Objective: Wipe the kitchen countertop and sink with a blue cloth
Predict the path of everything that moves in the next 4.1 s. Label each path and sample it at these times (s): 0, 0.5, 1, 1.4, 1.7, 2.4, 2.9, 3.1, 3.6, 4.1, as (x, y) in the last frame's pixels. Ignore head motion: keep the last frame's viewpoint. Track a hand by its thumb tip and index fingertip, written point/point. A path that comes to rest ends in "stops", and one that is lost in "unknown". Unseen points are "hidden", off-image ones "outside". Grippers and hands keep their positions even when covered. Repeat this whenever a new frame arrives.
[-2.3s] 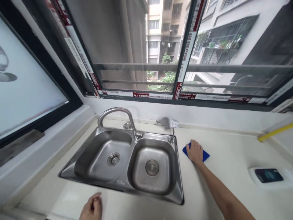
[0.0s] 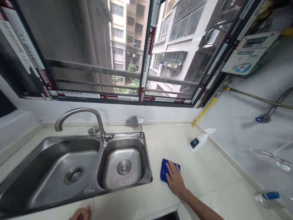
blue cloth: (170, 171) (179, 186) (168, 151) (163, 135) (164, 138) (168, 169) (173, 184) stops
right hand: (167, 173)/(166, 163) (177, 189)/(174, 176) (166, 153)/(165, 144) (160, 135)/(162, 131) (160, 139)/(162, 134) (165, 171)/(167, 160) (170, 189)/(171, 176) (171, 189)/(171, 175) (172, 190)/(171, 176) (172, 192)/(171, 177)

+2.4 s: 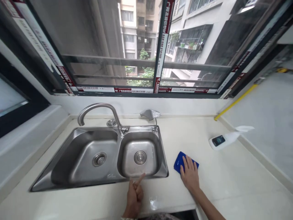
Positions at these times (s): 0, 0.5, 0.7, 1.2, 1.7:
blue cloth: (185, 164) (191, 181) stops
left hand: (133, 174)/(144, 176) (142, 167)/(150, 165) (143, 165)/(152, 163) (150, 160)/(159, 161) (150, 160)/(158, 161)
right hand: (182, 166)/(184, 156) (187, 184)/(189, 172) (188, 185)/(189, 172) (189, 186)/(189, 173) (190, 188)/(189, 173)

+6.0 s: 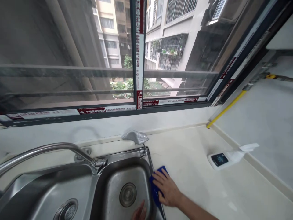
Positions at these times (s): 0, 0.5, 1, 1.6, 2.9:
blue cloth: (159, 185) (153, 147) (159, 170) outside outside
right hand: (160, 195)/(151, 182) (152, 150)/(149, 141) (159, 176)/(152, 166) outside outside

